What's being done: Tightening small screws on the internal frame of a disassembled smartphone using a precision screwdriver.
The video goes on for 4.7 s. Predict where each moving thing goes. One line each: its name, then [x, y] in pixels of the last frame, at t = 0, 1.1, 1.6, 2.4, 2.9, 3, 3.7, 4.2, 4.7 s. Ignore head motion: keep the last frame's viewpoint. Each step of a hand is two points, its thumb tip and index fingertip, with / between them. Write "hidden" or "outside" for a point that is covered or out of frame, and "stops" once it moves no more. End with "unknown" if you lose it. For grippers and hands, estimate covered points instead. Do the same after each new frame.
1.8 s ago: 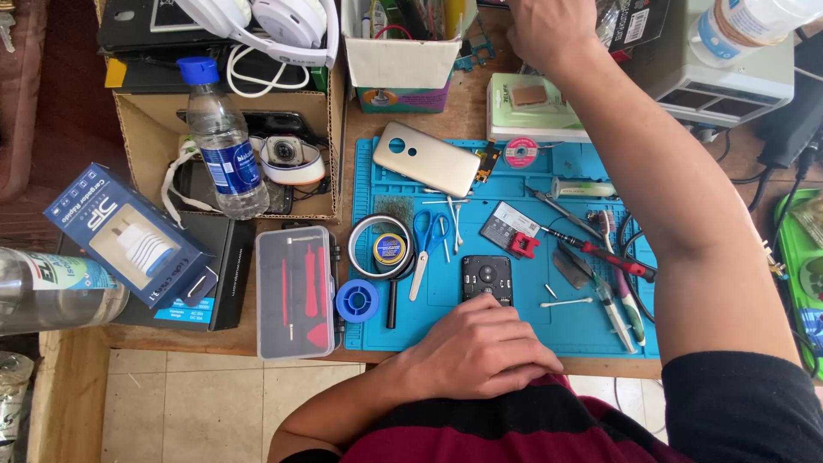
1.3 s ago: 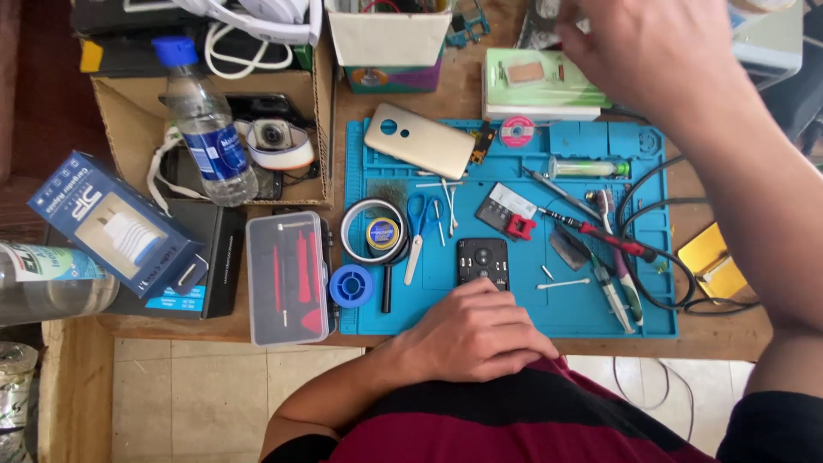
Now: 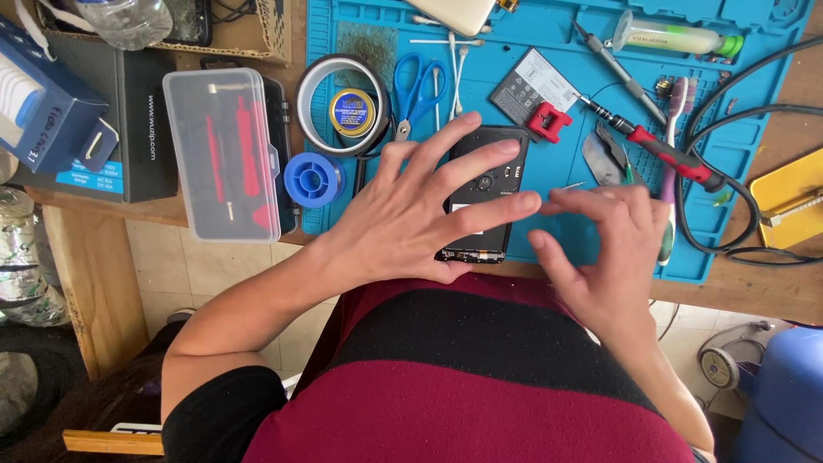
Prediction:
black disassembled smartphone: [481, 195] [455, 205] stops
red and black precision screwdriver: [656, 145] [641, 136] [681, 162] [662, 160] [653, 159] [654, 158] [667, 150] [669, 152] [687, 153]
small red magnetizer block: [549, 122] [549, 122] [549, 122] [549, 122] [549, 122] [549, 122] [550, 121] [554, 114] [566, 103]
left hand: [476, 277]/[529, 202] [385, 138]/[497, 123] [393, 124]/[503, 121] [395, 121]/[503, 119] [396, 121]/[503, 123] [397, 122]/[502, 122] stops
right hand: [531, 231]/[560, 198] [635, 165]/[664, 148] [687, 174]/[722, 172] [695, 178]/[727, 158] [678, 178]/[713, 156] [682, 181]/[714, 156] [687, 172]/[726, 155] [694, 174]/[727, 153] [718, 175]/[750, 154]

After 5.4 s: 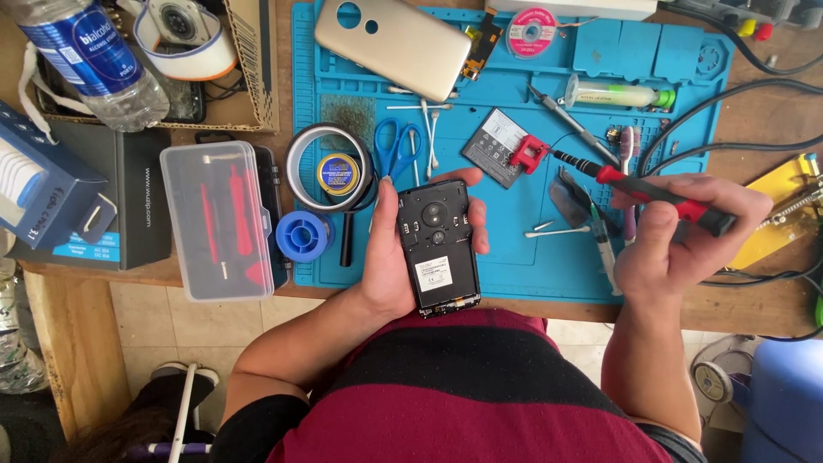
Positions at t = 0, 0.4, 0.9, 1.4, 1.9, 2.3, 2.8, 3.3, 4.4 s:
black disassembled smartphone: [438, 247] [439, 248] [440, 249] [442, 242] [488, 237] [486, 234] [483, 232] [460, 229] [464, 229]
red and black precision screwdriver: [639, 189] [640, 181] [637, 183] [636, 200] [660, 220] [659, 218] [688, 229] [653, 195] [633, 189]
left hand: [384, 179]/[478, 177] [385, 179]/[478, 179] [387, 179]/[478, 180] [401, 183]/[491, 170] [454, 172]/[549, 157] [456, 177]/[544, 156] [459, 162]/[539, 153] [421, 160]/[509, 148] [429, 169]/[514, 153]
right hand: [667, 205]/[685, 191] [669, 198]/[687, 186] [660, 202]/[683, 188] [663, 229]/[691, 206] [688, 248]/[719, 230] [686, 246]/[716, 225] [720, 262]/[750, 240] [668, 219]/[699, 205] [651, 212]/[677, 193]

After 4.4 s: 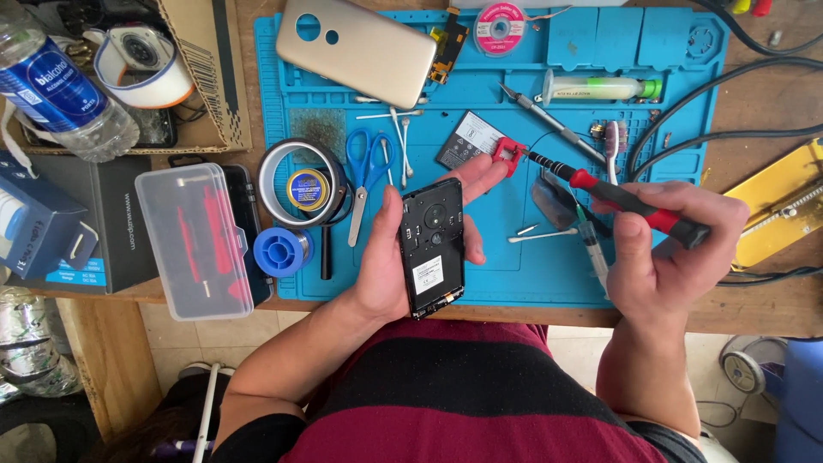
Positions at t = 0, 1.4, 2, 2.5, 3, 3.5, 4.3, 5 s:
black disassembled smartphone: [432, 247] [435, 249] [437, 250] [438, 250] [442, 246] [444, 249] [447, 256] [439, 259]
red and black precision screwdriver: [613, 195] [625, 186] [630, 184] [628, 183] [627, 202] [638, 194] [669, 228] [638, 230]
small red magnetizer block: [509, 154] [518, 145] [518, 138] stops
left hand: [388, 190]/[485, 163] [391, 193]/[486, 166] [392, 196]/[489, 168] [394, 193]/[492, 170] [403, 189]/[498, 165] [403, 188]/[497, 168] [401, 193]/[475, 191] [433, 232]/[445, 180]
right hand: [632, 220]/[662, 197] [646, 219]/[679, 191] [652, 210]/[679, 191] [644, 208]/[674, 190] [654, 223]/[683, 206] [673, 224]/[699, 203] [744, 242]/[729, 219] [706, 237]/[686, 215]

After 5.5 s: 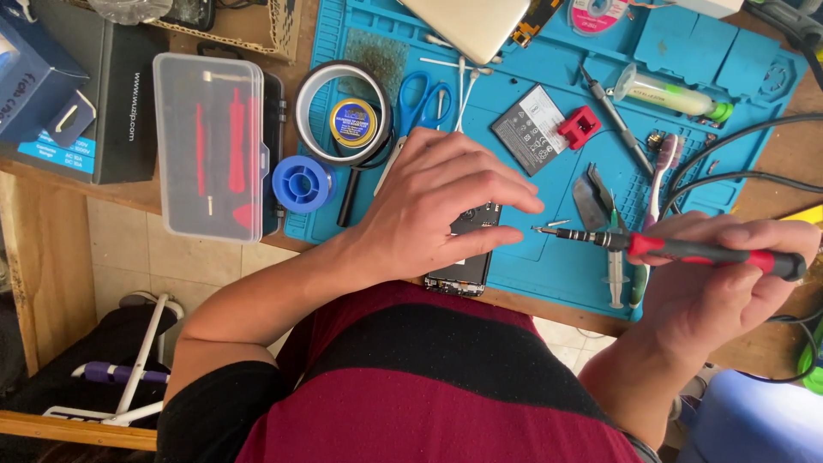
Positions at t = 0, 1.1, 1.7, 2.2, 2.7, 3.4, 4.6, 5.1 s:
red and black precision screwdriver: [671, 250] [687, 253] [675, 294] [668, 300] [668, 300] [663, 301] [655, 303] [656, 296]
left hand: [527, 231]/[536, 208] [466, 219]/[461, 234] [507, 241]/[505, 230] [509, 236]/[506, 228] [510, 234]/[507, 226] [507, 235]/[504, 226] [511, 229]/[503, 231] [507, 213]/[500, 228]
right hand: [741, 269]/[729, 240] [780, 280]/[748, 246] [765, 355]/[744, 305] [773, 367]/[739, 312] [762, 364]/[739, 311] [760, 364]/[734, 313] [744, 371]/[723, 307] [745, 351]/[716, 296]

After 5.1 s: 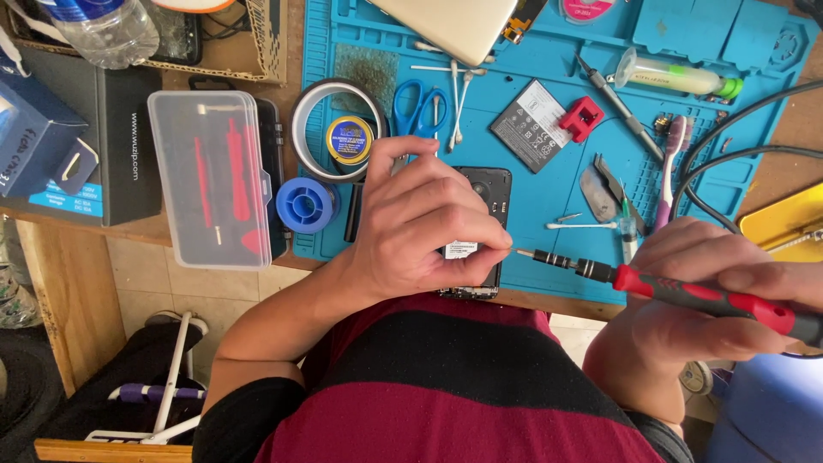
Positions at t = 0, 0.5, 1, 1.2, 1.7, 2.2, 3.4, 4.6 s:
red and black precision screwdriver: [671, 291] [676, 288] [673, 291] [674, 292] [654, 295] [635, 301] [641, 298] [633, 304]
left hand: [508, 219]/[502, 235] [514, 242]/[499, 241] [513, 247]/[507, 230] [510, 238]/[505, 241] [447, 210]/[457, 222] [463, 224]/[469, 224] [475, 224]/[479, 226] [442, 232]/[456, 245]
right hand: [770, 347]/[736, 285] [773, 348]/[727, 272] [768, 347]/[719, 284] [768, 347]/[716, 286] [739, 367]/[725, 297] [708, 366]/[700, 297] [657, 348]/[723, 334] [680, 345]/[655, 295]

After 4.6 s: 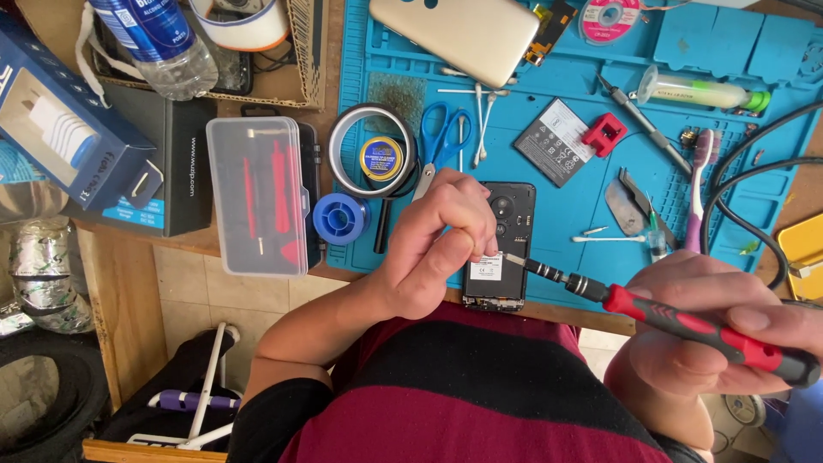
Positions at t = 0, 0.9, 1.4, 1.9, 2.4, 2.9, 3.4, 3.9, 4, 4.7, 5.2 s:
red and black precision screwdriver: [660, 315] [654, 317] [657, 318] [655, 329] [664, 317] [678, 299] [671, 294] [674, 301] [674, 301] [678, 304] [676, 290]
left hand: [464, 238]/[478, 253] [483, 246]/[489, 237] [487, 244]/[495, 236] [492, 236]/[499, 238] [497, 230]/[502, 236] [498, 233]/[498, 235] [512, 242]/[499, 235] [508, 249]/[502, 240] [509, 249]/[502, 241] [514, 239]/[506, 240] [505, 250]/[499, 255]
right hand: [709, 356]/[683, 307] [695, 358]/[679, 307] [693, 354]/[688, 316] [659, 353]/[659, 314] [654, 345]/[683, 314] [721, 342]/[777, 313] [723, 338]/[770, 305] [718, 341]/[775, 312] [718, 338]/[768, 309] [702, 343]/[773, 323] [767, 349]/[758, 282]

